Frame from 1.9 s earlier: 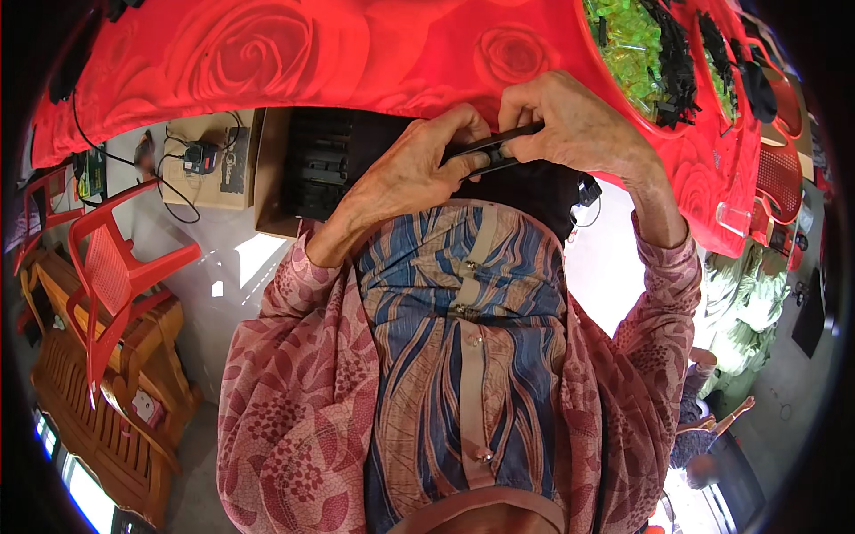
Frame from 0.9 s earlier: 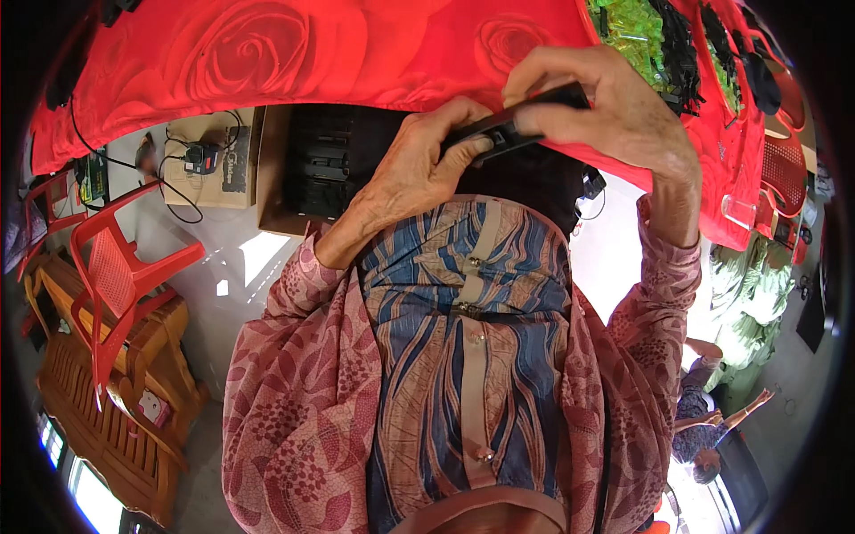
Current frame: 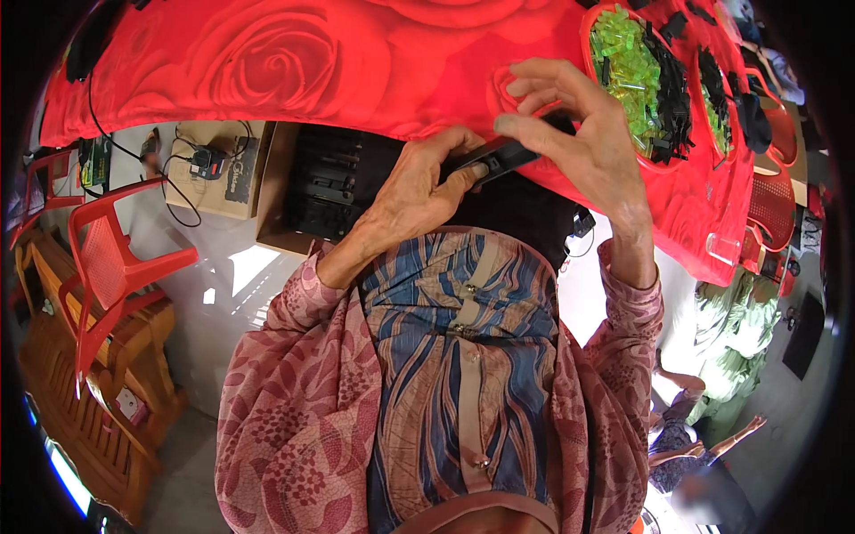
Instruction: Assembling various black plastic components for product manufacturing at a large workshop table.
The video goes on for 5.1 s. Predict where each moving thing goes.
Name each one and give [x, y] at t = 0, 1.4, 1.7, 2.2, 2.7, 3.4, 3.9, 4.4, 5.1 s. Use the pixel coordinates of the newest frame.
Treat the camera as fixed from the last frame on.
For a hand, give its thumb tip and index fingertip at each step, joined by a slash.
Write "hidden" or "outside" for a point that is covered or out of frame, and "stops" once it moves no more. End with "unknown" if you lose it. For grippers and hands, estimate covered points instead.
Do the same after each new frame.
long black plastic part: [502, 154] [515, 152] [514, 165] [523, 176] [504, 183] [523, 168] [465, 175] [508, 154] [537, 150]
left hand: [477, 169]/[481, 158] [490, 171]/[488, 159] [492, 177]/[481, 173] [506, 188]/[507, 178] [491, 195]/[500, 189] [501, 180]/[515, 160] [487, 196]/[491, 149] [498, 169]/[498, 142] [498, 175]/[529, 158]
right hand: [510, 103]/[523, 83] [555, 103]/[539, 93] [543, 92]/[525, 93] [539, 105]/[540, 127] [502, 114]/[503, 127] [524, 82]/[522, 99] [441, 120]/[444, 126] [504, 67]/[499, 80] [553, 61]/[543, 79]

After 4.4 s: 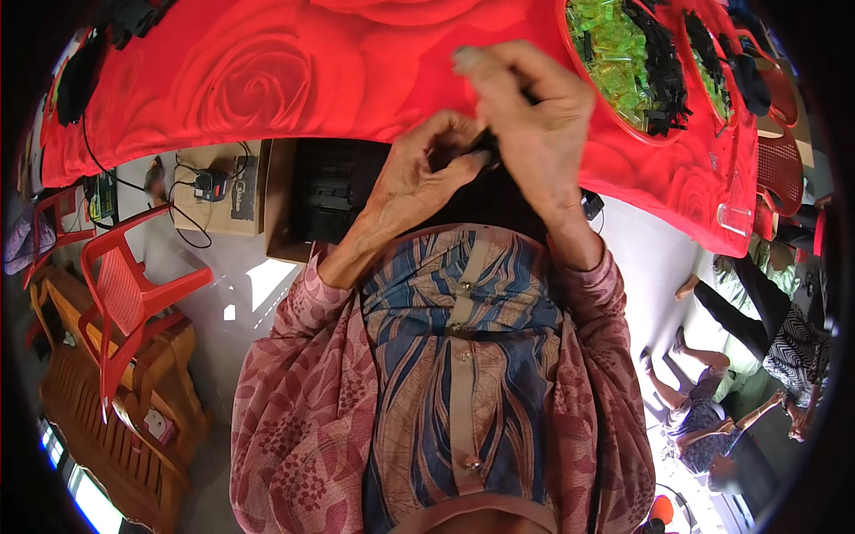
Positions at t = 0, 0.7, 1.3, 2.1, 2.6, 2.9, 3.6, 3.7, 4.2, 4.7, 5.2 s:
long black plastic part: [488, 147] [517, 139] [472, 133] [499, 136] [502, 145] [504, 149] [507, 165] [508, 166] [504, 173] [502, 177] [500, 178]
left hand: [482, 164]/[480, 135] [483, 169]/[511, 148] [458, 154]/[469, 147] [409, 141]/[429, 124] [458, 180]/[469, 137] [469, 185]/[483, 148] [476, 184]/[487, 161] [475, 186]/[486, 161] [471, 187]/[479, 160] [470, 194]/[481, 161] [473, 200]/[487, 157]
right hand: [465, 59]/[464, 73] [519, 44]/[513, 65] [447, 60]/[451, 79] [565, 20]/[542, 24] [576, 29]/[549, 29] [571, 36]/[545, 34] [589, 49]/[567, 51] [587, 52]/[565, 54] [571, 67]/[548, 62] [544, 70]/[538, 71] [543, 73]/[539, 77]

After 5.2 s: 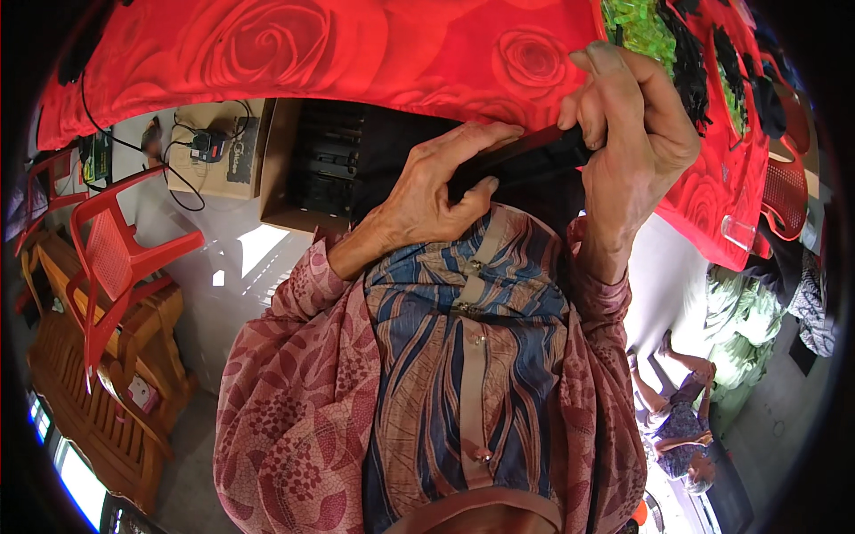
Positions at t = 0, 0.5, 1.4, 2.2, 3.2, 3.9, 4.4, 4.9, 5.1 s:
long black plastic part: [528, 156] [526, 158] [521, 139] [523, 116] [504, 112] [511, 117] [500, 116] [503, 121] [474, 132]
left hand: [492, 177]/[512, 133] [496, 181]/[523, 137] [501, 148]/[513, 139] [490, 129]/[504, 101] [477, 134]/[495, 121] [496, 315]/[533, 273] unknown
right hand: [595, 55]/[587, 58] [585, 59]/[566, 49] [542, 40]/[534, 64] [535, 10]/[523, 37] [497, 25]/[491, 47] [547, 29]/[532, 42] [530, 23]/[517, 40] [554, 28]/[536, 37] [529, 25]/[511, 35]

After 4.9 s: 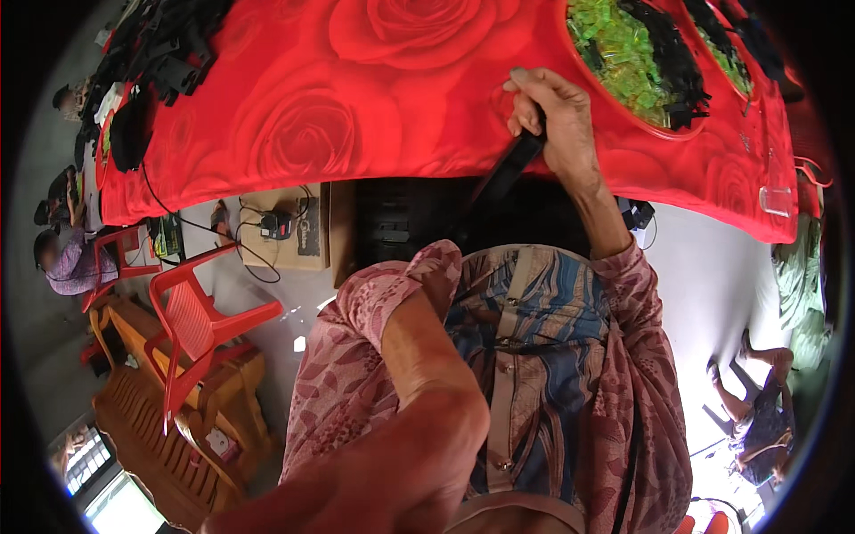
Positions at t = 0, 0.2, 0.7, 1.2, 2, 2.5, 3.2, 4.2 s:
long black plastic part: [505, 174] [484, 190] [513, 219] [349, 252] hidden hidden hidden hidden
left hand: outside outside [529, 257]/[497, 191] [365, 249]/[343, 250] [401, 248]/[398, 253] [387, 254]/[374, 262] outside/[365, 492] outside
right hand: [519, 75]/[509, 89] [497, 81]/[488, 95] [583, 100]/[549, 108] [461, 171]/[456, 152] [465, 176]/[467, 170] [466, 187]/[473, 183] [542, 158]/[546, 157] [540, 151]/[547, 153]

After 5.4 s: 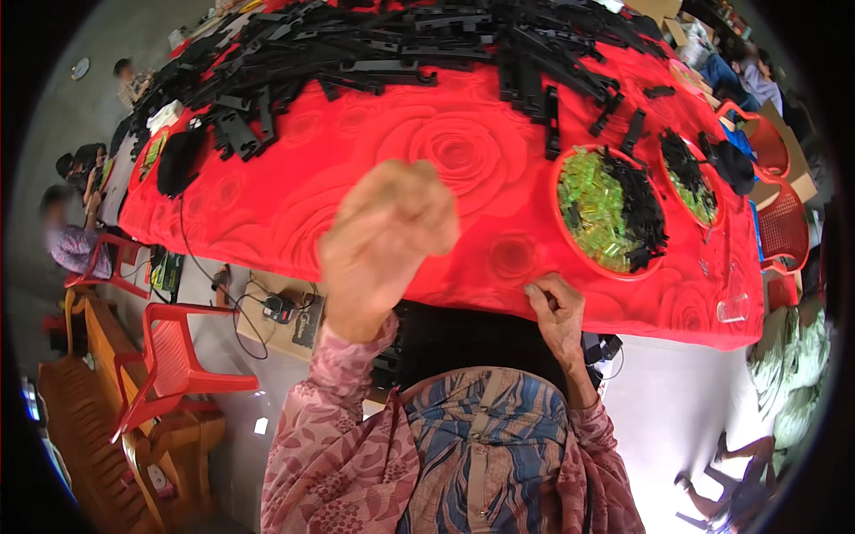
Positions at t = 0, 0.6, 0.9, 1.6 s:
left hand: [371, 189]/[399, 209] [494, 196]/[480, 220] [478, 160]/[464, 143] [442, 96]/[404, 69]

